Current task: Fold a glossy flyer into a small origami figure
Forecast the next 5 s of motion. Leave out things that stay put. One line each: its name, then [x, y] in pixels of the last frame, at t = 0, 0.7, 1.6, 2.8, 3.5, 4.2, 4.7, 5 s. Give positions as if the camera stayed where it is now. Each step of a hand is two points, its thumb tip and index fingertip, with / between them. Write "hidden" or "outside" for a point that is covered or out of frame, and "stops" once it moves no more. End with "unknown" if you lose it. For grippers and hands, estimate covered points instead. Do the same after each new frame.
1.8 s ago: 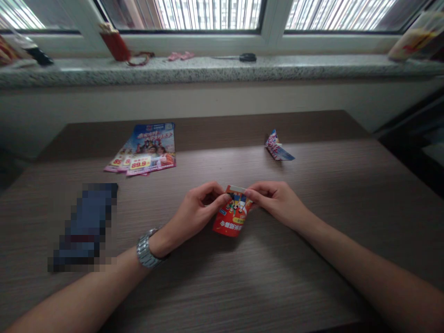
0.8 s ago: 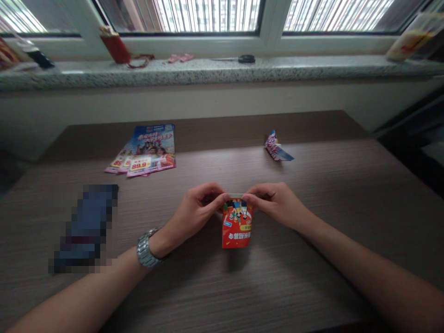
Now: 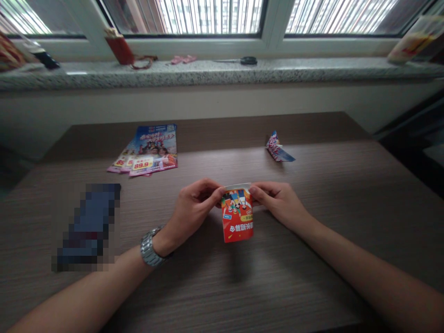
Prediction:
red and white glossy flyer: [237, 214] [241, 218] [238, 223] [232, 205] [238, 196] [238, 199] stops
left hand: [226, 192]/[222, 196] [231, 198]/[229, 200] [232, 198]/[232, 202] [222, 184]/[220, 189] [229, 203]/[238, 191] [233, 212]/[242, 194] stops
right hand: [248, 190]/[244, 199] [246, 200]/[248, 210] [241, 207]/[241, 216] [246, 201]/[245, 211] [249, 194]/[242, 189] [245, 197]/[247, 198] [249, 212]/[252, 212] [245, 196]/[246, 197]

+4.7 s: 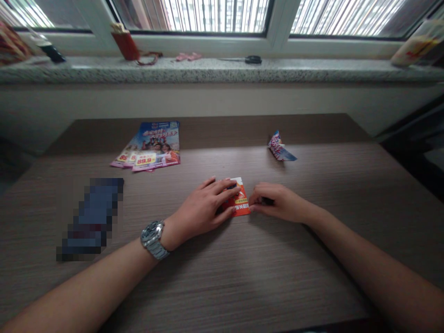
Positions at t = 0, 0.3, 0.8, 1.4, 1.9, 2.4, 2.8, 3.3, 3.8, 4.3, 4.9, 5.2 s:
red and white glossy flyer: [239, 197] [239, 197] [239, 197] [238, 196] [239, 196] [238, 196] [239, 196] [235, 197] [228, 182] stops
right hand: [250, 208]/[253, 209] [246, 193]/[247, 194] [242, 179]/[243, 180] [241, 175]/[241, 177] [243, 180]/[243, 183] [249, 209]/[251, 212] [251, 201]/[246, 198] [248, 198]/[237, 187] [250, 208]/[239, 201] [244, 188]/[245, 190] [241, 169]/[242, 171] [242, 169]/[243, 171]

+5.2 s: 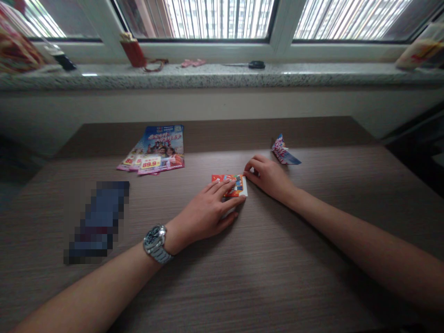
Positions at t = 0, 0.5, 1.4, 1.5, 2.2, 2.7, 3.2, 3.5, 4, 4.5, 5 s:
red and white glossy flyer: [231, 186] [234, 188] [240, 180] [239, 181] [236, 182] [236, 182] [237, 184] [232, 181] [230, 182] [236, 185] [235, 185]
left hand: [235, 213]/[245, 199] [239, 218]/[248, 197] [236, 208]/[241, 191] [234, 208]/[239, 194] [234, 201]/[238, 196] [229, 198]/[245, 181] [229, 200]/[241, 189] [219, 188]/[226, 183] [221, 196]/[232, 186] [233, 204]/[241, 190] [234, 205]/[240, 191]
right hand: [247, 173]/[247, 175] [252, 191]/[246, 185] [257, 205]/[247, 202] [257, 204]/[247, 203] [259, 197]/[250, 199] [258, 199]/[248, 196] [255, 203]/[245, 201] [257, 201]/[247, 200] [258, 198]/[249, 199] [256, 204]/[245, 195] [254, 208]/[246, 198]

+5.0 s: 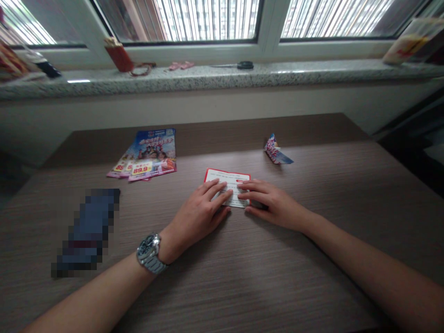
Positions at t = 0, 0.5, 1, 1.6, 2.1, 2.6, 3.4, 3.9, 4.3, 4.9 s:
left hand: [227, 209]/[233, 194] [227, 207]/[232, 195] [226, 206]/[231, 195] [233, 222]/[244, 208] [232, 221]/[244, 207] [235, 225]/[247, 210] [235, 225]/[245, 207] stops
right hand: [248, 210]/[239, 201] [248, 211]/[238, 202] [250, 213]/[241, 204] [253, 201]/[250, 202] [256, 201]/[250, 199] [255, 194]/[250, 196] [243, 189]/[242, 189] [242, 188]/[241, 188] [246, 203]/[239, 195] [250, 207]/[236, 197]

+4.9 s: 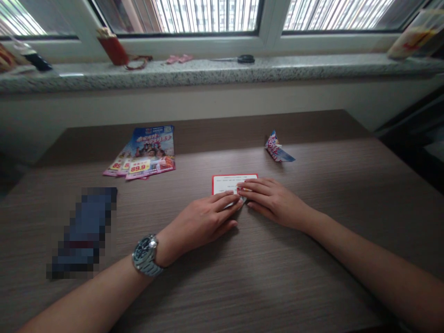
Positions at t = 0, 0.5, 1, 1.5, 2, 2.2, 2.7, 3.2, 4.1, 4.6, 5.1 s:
left hand: [235, 224]/[245, 205] [235, 223]/[244, 205] [231, 222]/[242, 206] [228, 220]/[236, 212] [231, 224]/[243, 211] [232, 225]/[244, 210] [226, 218]/[235, 209] [229, 222]/[241, 210] [233, 226]/[243, 207] stops

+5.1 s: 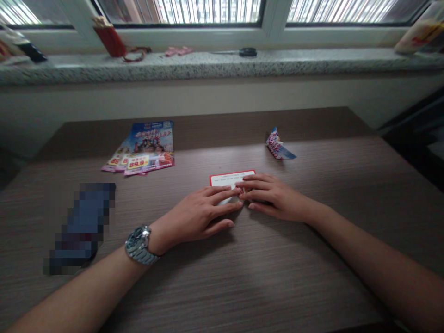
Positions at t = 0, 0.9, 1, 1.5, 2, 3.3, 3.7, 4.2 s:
right hand: [252, 207]/[240, 200] [246, 198]/[244, 196] [246, 197]/[246, 197] [246, 198]/[248, 199] [257, 178]/[260, 181] [245, 199]/[250, 201] [241, 205]/[247, 205] [248, 194]/[254, 198]

